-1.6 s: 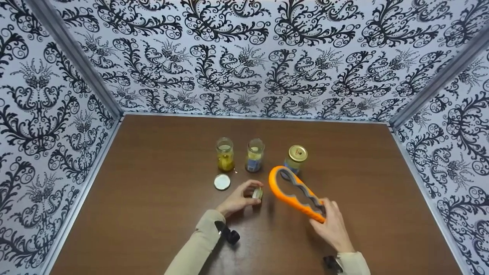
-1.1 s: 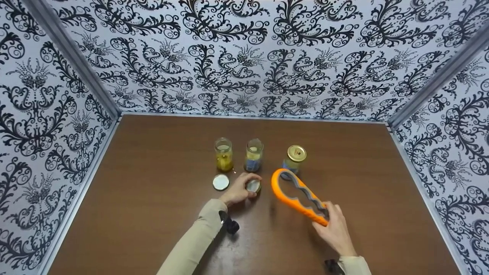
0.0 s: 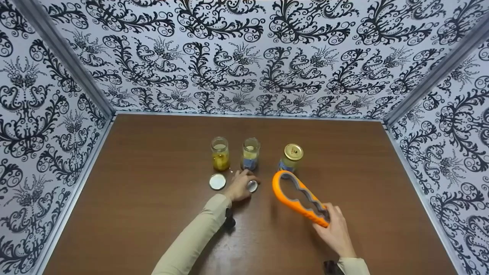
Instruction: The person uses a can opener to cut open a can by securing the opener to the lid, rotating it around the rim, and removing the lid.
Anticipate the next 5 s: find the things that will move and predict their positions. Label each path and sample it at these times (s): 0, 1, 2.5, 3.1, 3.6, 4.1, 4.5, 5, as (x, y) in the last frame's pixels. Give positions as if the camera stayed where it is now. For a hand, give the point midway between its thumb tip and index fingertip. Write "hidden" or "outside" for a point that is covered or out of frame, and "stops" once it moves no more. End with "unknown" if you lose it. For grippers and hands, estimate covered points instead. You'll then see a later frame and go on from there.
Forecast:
orange and grey jar opener: (301, 199) (304, 204) (318, 201) (317, 202) (317, 201) (320, 202) (321, 201) (326, 195)
gold jar lid with white inside: (293, 151) (293, 151) (293, 151) (293, 151) (293, 151) (290, 153) (288, 157) (290, 165)
glass jar with blue label: (290, 162) (290, 162) (290, 162) (290, 162) (288, 161) (286, 163) (285, 166) (286, 173)
left hand: (256, 190) (259, 190) (279, 170) (286, 168) (289, 166) (289, 169) (288, 173) (288, 178)
right hand: (318, 218) (321, 224) (333, 222) (331, 224) (332, 224) (334, 225) (335, 223) (341, 218)

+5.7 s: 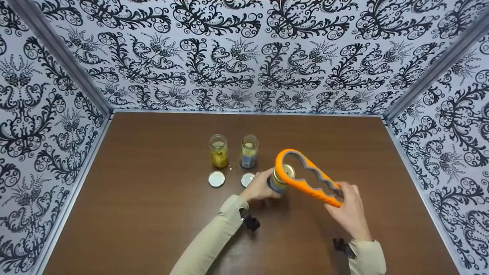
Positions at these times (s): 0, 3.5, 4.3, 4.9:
orange and grey jar opener: (309, 178) (296, 189) (315, 174) (325, 175)
gold jar lid with white inside: (286, 172) (296, 188) (315, 174) (325, 174)
glass jar with blue label: (278, 182) (272, 201) (274, 187) (278, 169)
left hand: (283, 187) (274, 208) (277, 194) (280, 175)
right hand: (332, 197) (318, 186) (338, 192) (346, 195)

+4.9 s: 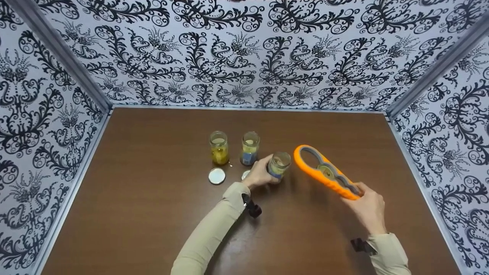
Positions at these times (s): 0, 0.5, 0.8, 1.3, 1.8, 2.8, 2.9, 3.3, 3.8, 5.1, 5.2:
orange and grey jar opener: (327, 173) (331, 173) (333, 173) (331, 172) (332, 173) (332, 176) (331, 177) (326, 179) (313, 186) (290, 197) (290, 196)
gold jar lid with white inside: (326, 172) (331, 172) (334, 172) (333, 172) (333, 173) (334, 175) (333, 176) (326, 179) (312, 186) (290, 197) (289, 198)
glass jar with blue label: (279, 167) (279, 160) (279, 155) (280, 148) stops
left hand: (281, 172) (281, 165) (281, 162) (283, 157) (282, 153) (278, 159) (277, 162) (276, 174) (276, 186) (283, 193) (284, 193)
right hand: (347, 193) (349, 195) (350, 195) (349, 196) (349, 197) (349, 200) (348, 200) (344, 201) (331, 205) (313, 208) (313, 207)

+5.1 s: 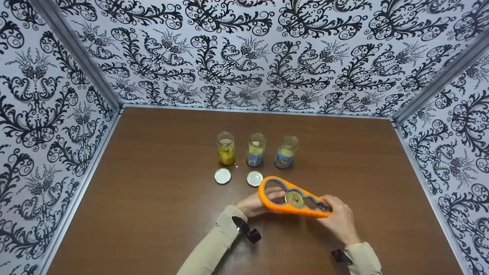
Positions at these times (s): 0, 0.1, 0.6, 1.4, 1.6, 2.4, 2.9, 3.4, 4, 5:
orange and grey jar opener: (295, 199) (295, 198) (294, 197) (300, 196) (305, 195) (317, 194) (324, 193) (327, 192) (329, 191) (332, 193)
gold jar lid with white inside: (294, 199) (294, 199) (294, 198) (291, 197) (292, 197) (290, 193) (290, 191) (292, 187) stops
left hand: (287, 195) (288, 194) (290, 196) (294, 199) (294, 201) (294, 201) (295, 195) (299, 192) (299, 191) (296, 189)
right hand: (317, 210) (317, 209) (316, 207) (323, 204) (328, 205) (342, 208) (348, 209) (349, 208) (350, 208) (353, 211)

